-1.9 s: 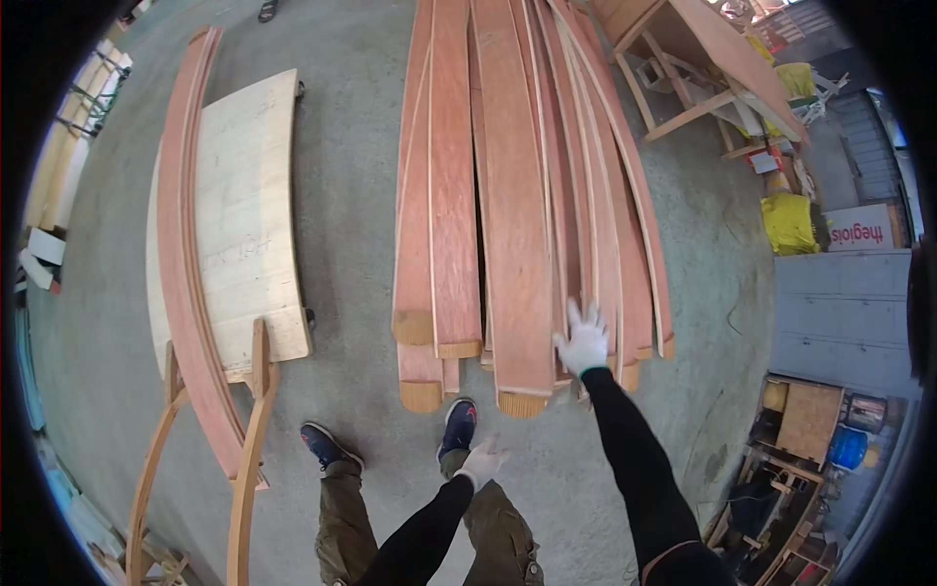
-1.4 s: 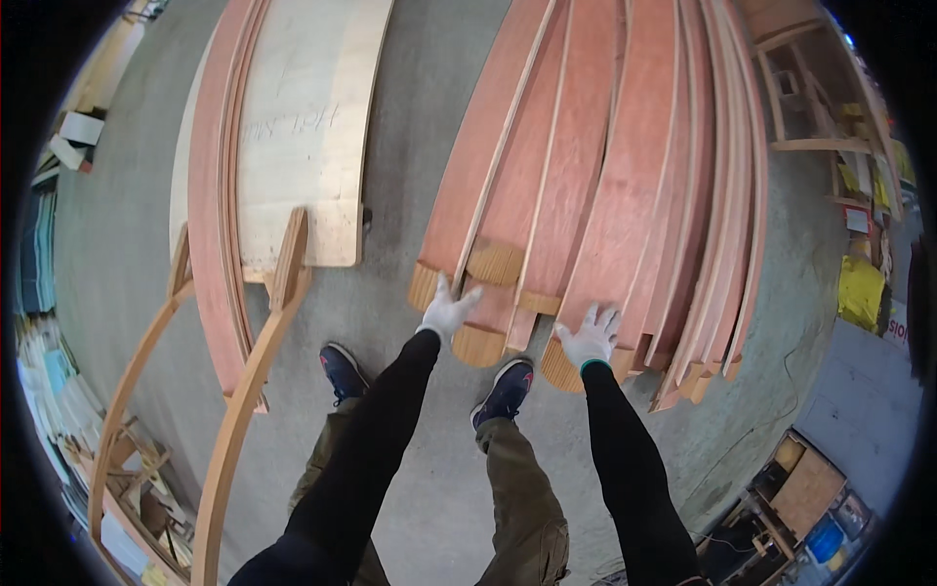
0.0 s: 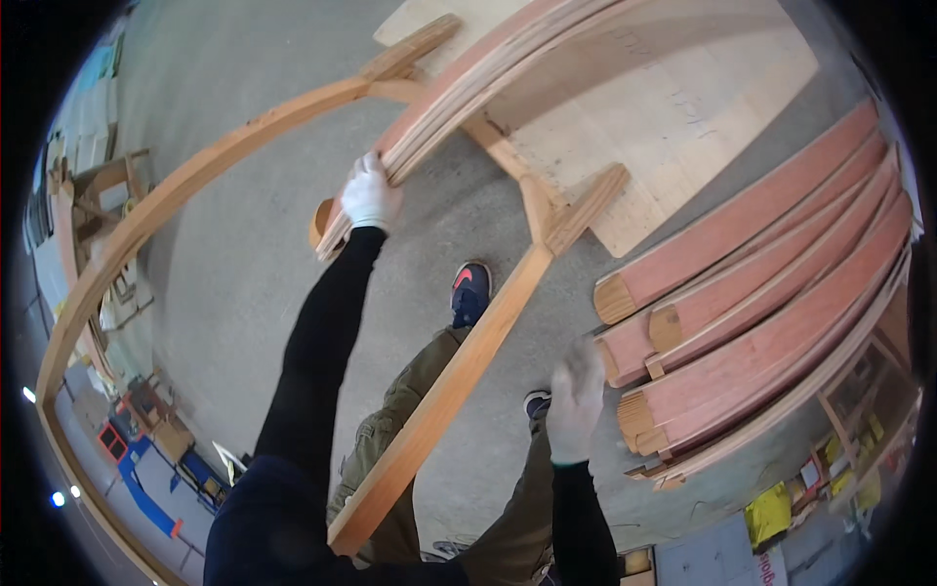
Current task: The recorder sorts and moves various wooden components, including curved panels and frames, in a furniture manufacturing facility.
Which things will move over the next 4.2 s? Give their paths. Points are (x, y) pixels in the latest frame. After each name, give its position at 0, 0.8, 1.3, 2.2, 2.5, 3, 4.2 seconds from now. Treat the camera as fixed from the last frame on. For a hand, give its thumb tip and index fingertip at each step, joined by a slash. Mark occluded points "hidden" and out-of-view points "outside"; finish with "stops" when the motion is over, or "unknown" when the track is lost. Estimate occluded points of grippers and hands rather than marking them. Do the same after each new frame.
bundle of long reddish plywood planks: (505, 53) (775, 6) (837, 271) (818, 441) hidden hidden hidden
left hand: (394, 181)/(376, 154) (736, 259)/(794, 136) (728, 466)/(748, 450) outside (293, 576)/(278, 559) unknown
right hand: (558, 371)/(586, 347) (568, 547)/(579, 538) (520, 561)/(517, 553) (626, 574)/(649, 559) outside (241, 580)/outside unknown

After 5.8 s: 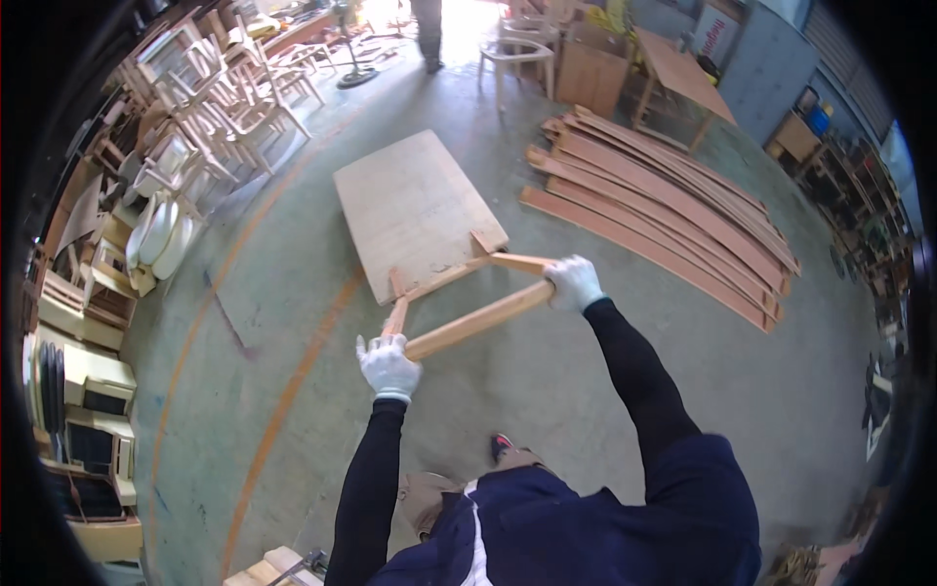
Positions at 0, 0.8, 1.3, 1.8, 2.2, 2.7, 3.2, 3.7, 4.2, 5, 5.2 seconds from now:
left hand: (409, 355)/(400, 346) (215, 213)/(217, 208) (246, 132)/(248, 128) (302, 73)/(305, 69) (349, 40)/(351, 36) (387, 15)/(386, 14) (414, 1)/outside outside outside outside outside
right hand: (552, 294)/(552, 285) (268, 206)/(269, 203) (288, 129)/(289, 126) (344, 65)/(345, 63) (388, 34)/(389, 33) (428, 13)/(429, 11) outside outside outside outside outside

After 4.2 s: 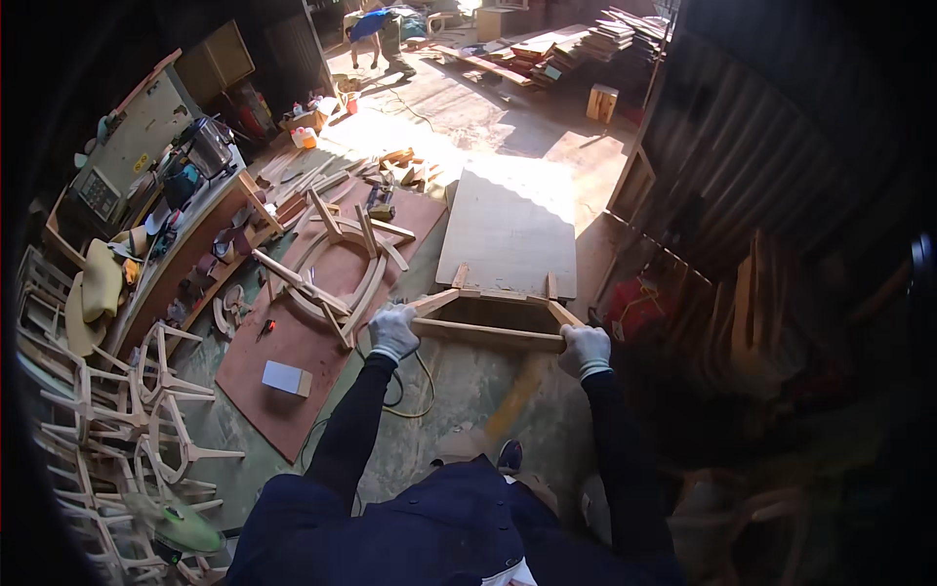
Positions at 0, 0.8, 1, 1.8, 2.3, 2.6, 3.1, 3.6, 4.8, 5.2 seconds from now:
left hand: (411, 325)/(410, 318) (500, 140)/(499, 135) (525, 120)/(522, 114) (522, 65)/(518, 63) (465, 44)/(462, 43) (447, 36)/(445, 35) (423, 26)/(420, 22) (404, 20)/(402, 19) (339, 24)/(338, 24) (321, 30)/(320, 30)
right hand: (565, 341)/(566, 338) (594, 145)/(592, 141) (599, 115)/(596, 112) (564, 57)/(562, 56) (503, 35)/(503, 33) (481, 25)/(481, 25) (452, 19)/(450, 17) (428, 13)/(426, 13) (360, 16)/(359, 15) (341, 21)/(341, 21)

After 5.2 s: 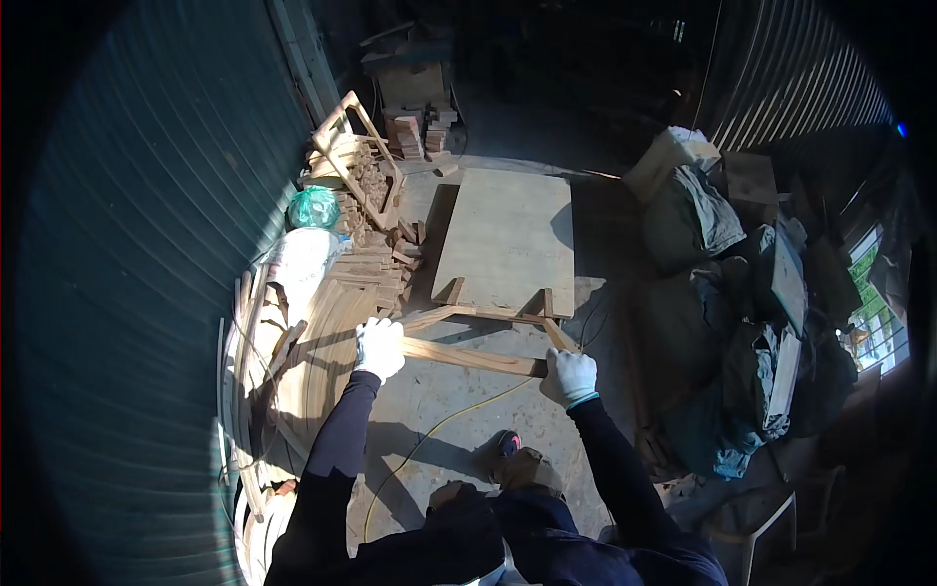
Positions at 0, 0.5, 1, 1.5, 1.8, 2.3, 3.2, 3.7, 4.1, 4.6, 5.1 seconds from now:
left hand: (399, 347)/(399, 338) (450, 190)/(453, 181) (492, 114)/(493, 111) (504, 75)/(504, 72) (508, 61)/(509, 59) (512, 44)/(511, 42) (510, 26)/(509, 25) (504, 19)/(504, 18) (501, 15)/(501, 14) (498, 10)/(498, 10) (498, 6)/(498, 6)
right hand: (555, 371)/(557, 364) (567, 206)/(567, 202) (575, 125)/(573, 123) (565, 85)/(565, 83) (561, 68)/(561, 67) (554, 49)/(553, 48) (539, 29)/(540, 28) (531, 20)/(531, 20) (526, 16)/(526, 15) (520, 11)/(520, 10) (518, 8)/(518, 7)

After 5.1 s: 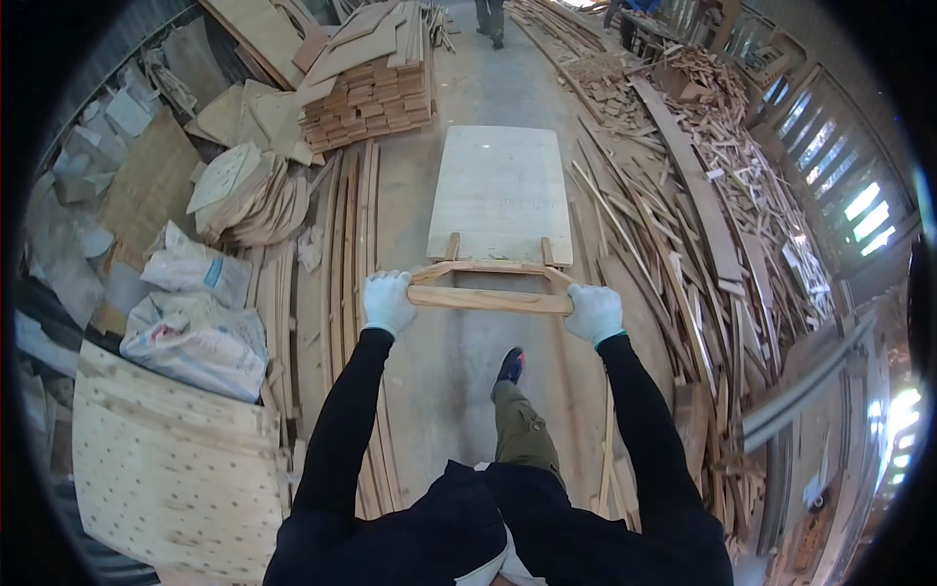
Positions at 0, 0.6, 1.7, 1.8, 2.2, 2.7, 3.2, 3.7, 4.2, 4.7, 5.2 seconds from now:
left hand: (408, 296)/(409, 288) (444, 97)/(445, 92) (485, 13)/(484, 12) (485, 9)/(484, 8) outside outside outside outside outside outside outside
right hand: (572, 311)/(576, 301) (543, 106)/(544, 101) (534, 16)/(534, 14) (532, 12)/(532, 11) (528, 1)/outside outside outside outside outside outside outside

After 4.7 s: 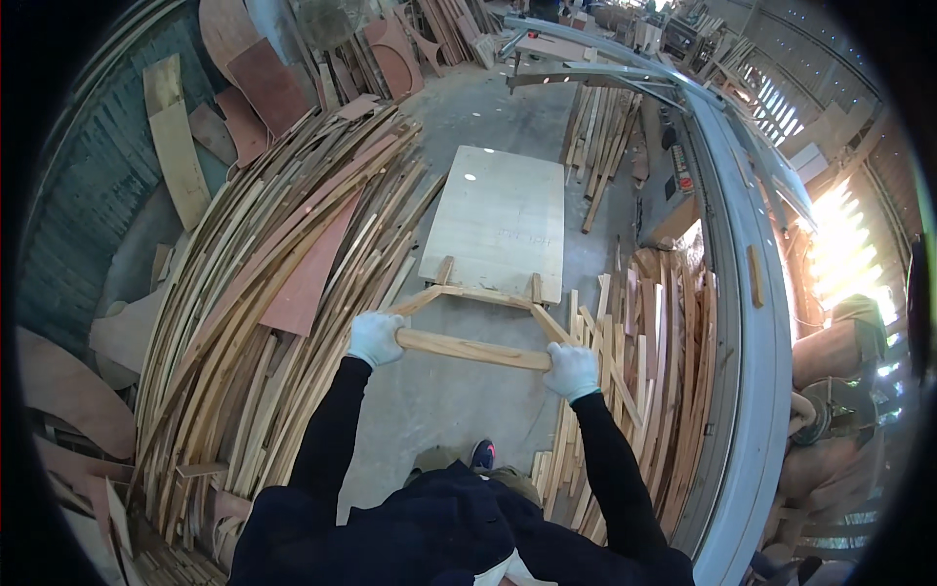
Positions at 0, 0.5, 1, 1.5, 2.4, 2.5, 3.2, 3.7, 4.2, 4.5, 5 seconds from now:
wooden platform cart with handle: (496, 233) (496, 233) (496, 233) (494, 112) (484, 99) (484, 99) (476, 108) stops
long thin wooden strip: (406, 230) (406, 230) (406, 230) (406, 230) (406, 230) (406, 230) (406, 230) (411, 227) (391, 172) (306, 118) (368, 124)
left hand: (405, 339)/(400, 334) (524, 254)/(523, 247) (501, 148)/(499, 142) (467, 94)/(465, 91) (507, 77)/(506, 76) (509, 77)/(509, 76) (436, 181)/(427, 183) (411, 219)/(407, 220) (389, 163)/(385, 165) (325, 111)/(314, 113) (375, 121)/(364, 120)
right hand: (553, 366)/(556, 358) (641, 259)/(641, 251) (597, 154)/(596, 149) (549, 104)/(548, 101) (577, 84)/(574, 80) (578, 83)/(576, 80) (575, 80)/(574, 74) (566, 71)/(566, 64) (577, 90)/(579, 83) (571, 84)/(570, 80) (563, 84)/(559, 76)

